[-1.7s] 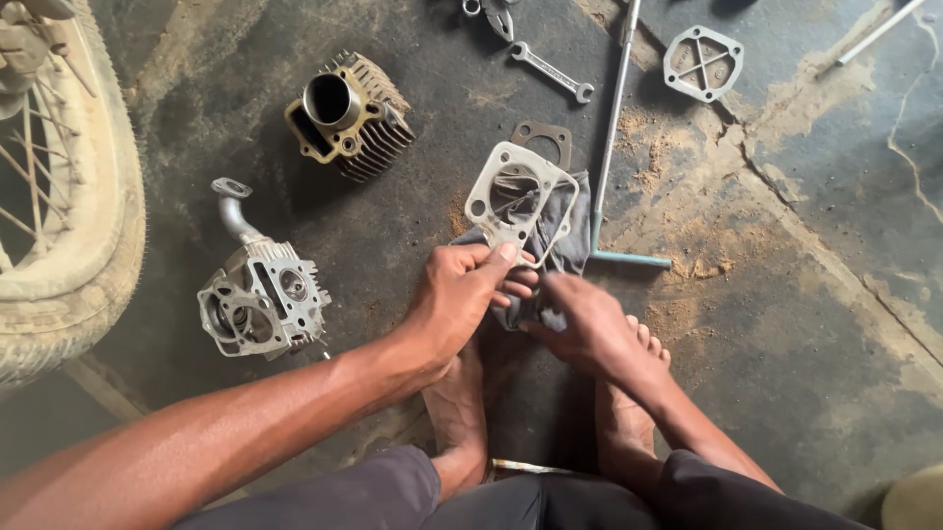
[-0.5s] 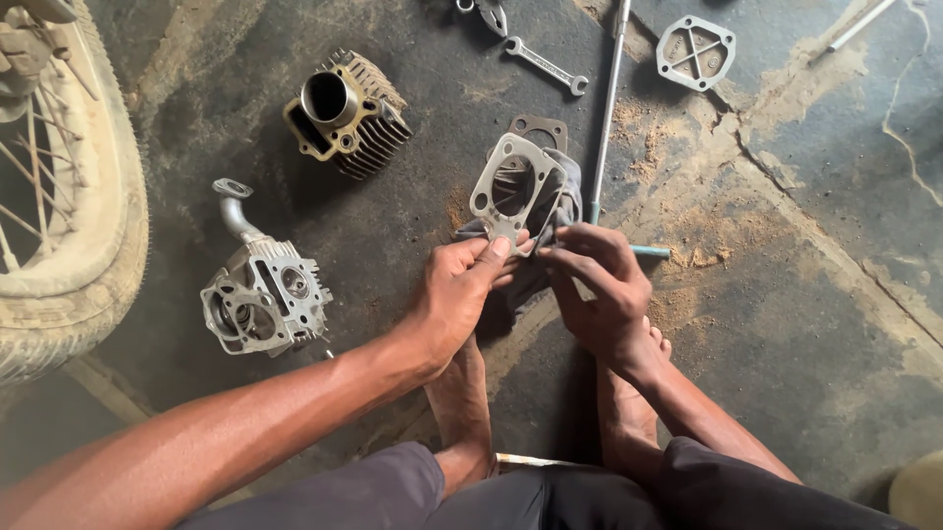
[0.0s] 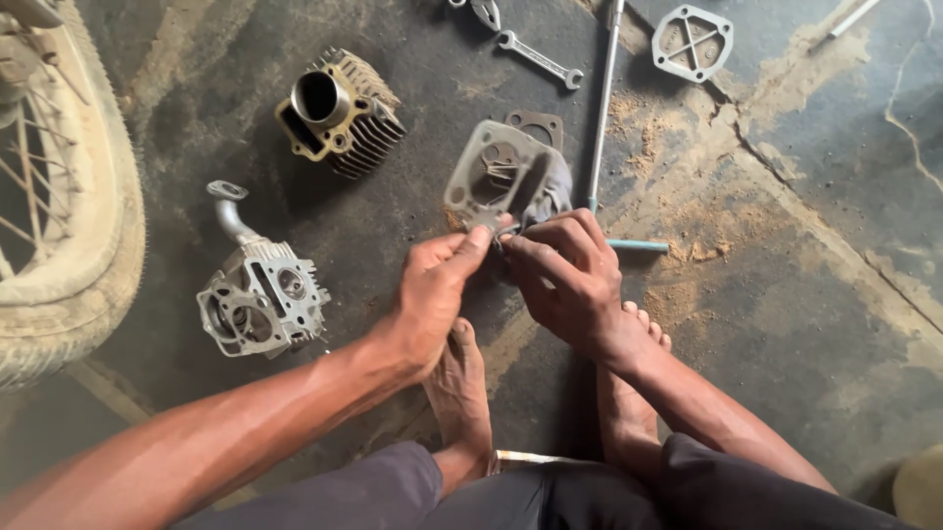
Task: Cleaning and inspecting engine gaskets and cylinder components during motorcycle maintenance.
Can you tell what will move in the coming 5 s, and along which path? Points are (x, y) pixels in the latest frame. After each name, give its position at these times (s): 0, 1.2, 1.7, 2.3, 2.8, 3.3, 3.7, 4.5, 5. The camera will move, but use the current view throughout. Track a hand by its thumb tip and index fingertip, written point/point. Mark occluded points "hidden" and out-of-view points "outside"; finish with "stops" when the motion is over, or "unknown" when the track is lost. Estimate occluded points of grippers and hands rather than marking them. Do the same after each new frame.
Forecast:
silver metal gasket: (497, 180) (518, 212) (543, 211) (513, 218) (505, 215) (506, 232) (500, 233) (486, 238) (464, 218)
grey cloth rag: (538, 213) (548, 283) (570, 287) (564, 294) (554, 294) (548, 307) (550, 304) (543, 272) (509, 297)
left hand: (482, 226)/(514, 230) (456, 204)/(532, 213) (509, 238)/(515, 237) (510, 227)/(458, 178) (498, 210)/(451, 166) (520, 269)/(502, 223) (511, 276)/(504, 276) (479, 275)/(495, 235) (453, 251)/(468, 214)
right hand: (515, 250)/(514, 236) (514, 271)/(512, 244) (539, 283)/(531, 263) (592, 223)/(566, 199) (584, 250)/(536, 203) (531, 263)/(528, 240) (531, 252)/(521, 249) (527, 253)/(534, 235) (541, 186)/(545, 158)

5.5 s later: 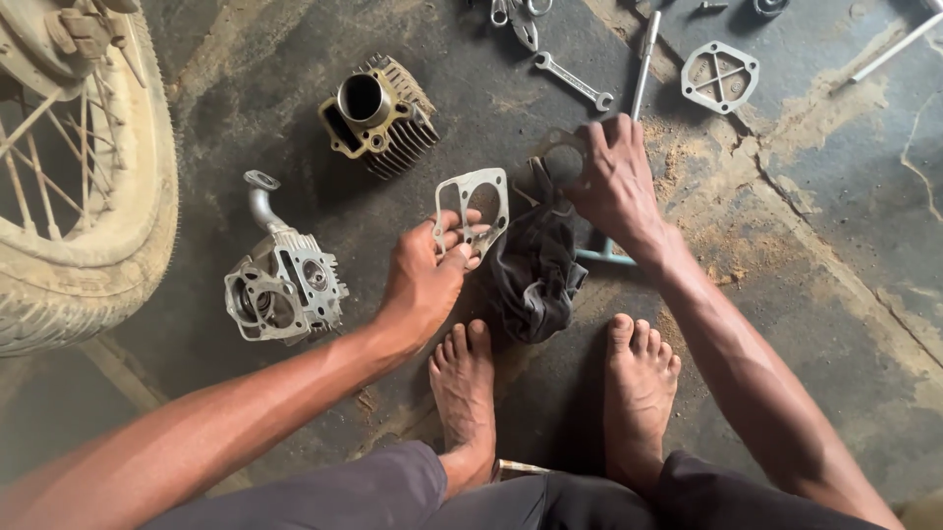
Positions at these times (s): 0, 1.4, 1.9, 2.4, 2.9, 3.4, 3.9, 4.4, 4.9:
silver metal gasket: (473, 213) (498, 193) (516, 189) (528, 184) (527, 179) (546, 170) (559, 169) stops
dark brown gasket: (560, 166) (627, 156) (650, 159) (609, 236) (663, 190) (682, 193) (709, 189) (684, 211) (706, 190)
left hand: (465, 247)/(478, 219) (499, 236)/(514, 209) (543, 245)/(546, 199) (536, 232)/(554, 214) (541, 225)/(563, 205) (559, 221)/(581, 199) (566, 219)/(591, 194) (565, 224)/(587, 200) (565, 227)/(592, 201)
right hand: (568, 191)/(582, 134) (628, 227)/(651, 174) (607, 224)/(656, 189) (582, 234)/(651, 195) (581, 227)/(590, 213) (591, 231)/(600, 225) (603, 225)/(612, 216) (597, 228)/(608, 217) (608, 225)/(610, 217)

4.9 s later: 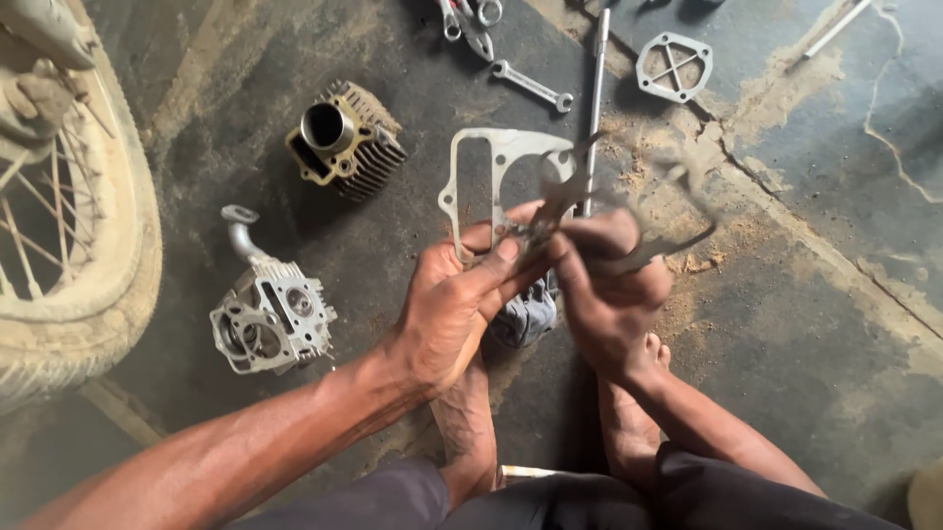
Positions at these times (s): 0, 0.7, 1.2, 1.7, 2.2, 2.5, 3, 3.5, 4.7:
dark brown gasket: (626, 203) (647, 184) (659, 206) (656, 196) (653, 194) (664, 192) (664, 196) (667, 192) (650, 199)
left hand: (516, 244)/(545, 214) (506, 245)/(542, 208) (503, 241)/(543, 206) (504, 233)/(545, 206) (508, 235)/(548, 207) (506, 234)/(544, 205) (503, 230)/(545, 204) (505, 235)/(546, 203) (497, 243)/(538, 214)
right hand: (561, 236)/(562, 228) (569, 232)/(572, 234) (586, 244)/(593, 240) (578, 239)/(590, 240) (570, 244)/(577, 246) (581, 237)/(589, 239) (580, 240)/(592, 241) (579, 243)/(590, 243) (566, 244)/(575, 244)

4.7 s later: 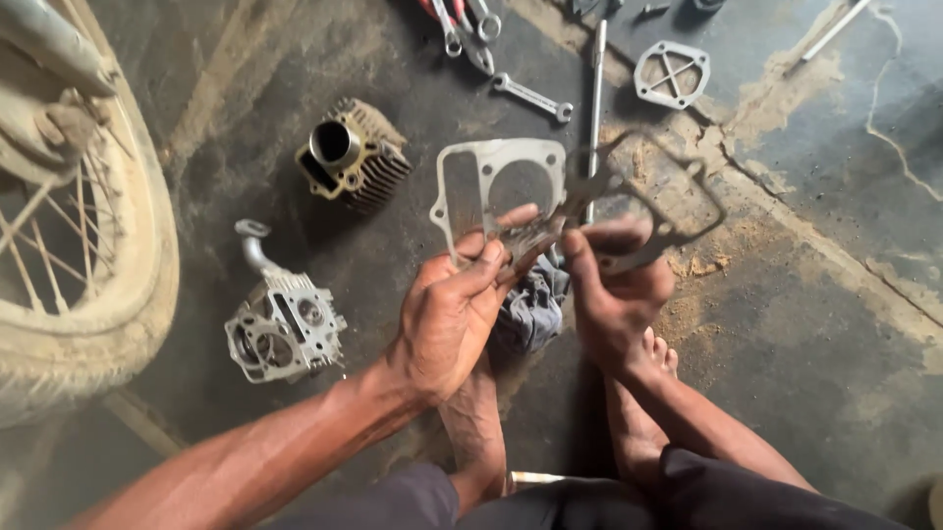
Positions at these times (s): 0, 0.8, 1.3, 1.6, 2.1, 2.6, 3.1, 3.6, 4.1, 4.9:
dark brown gasket: (642, 200) (640, 206) (638, 204) (611, 227) (630, 205) (645, 208) (650, 205) (648, 208) (655, 211) (614, 257)
left hand: (495, 245)/(534, 216) (497, 238)/(535, 210) (498, 244)/(535, 210) (492, 242)/(529, 212) (495, 241)/(532, 211) (501, 243)/(539, 213) (500, 239)/(538, 208) (501, 242)/(540, 211) (510, 259)/(546, 221) (501, 257)/(540, 226)
right hand: (563, 245)/(572, 245) (563, 249)/(572, 250) (563, 246)/(571, 248) (550, 253)/(560, 254) (559, 250)/(569, 248) (566, 251)/(575, 247) (565, 248)/(576, 249) (565, 256)/(572, 257) (571, 256)/(574, 259) (562, 263)/(564, 264)

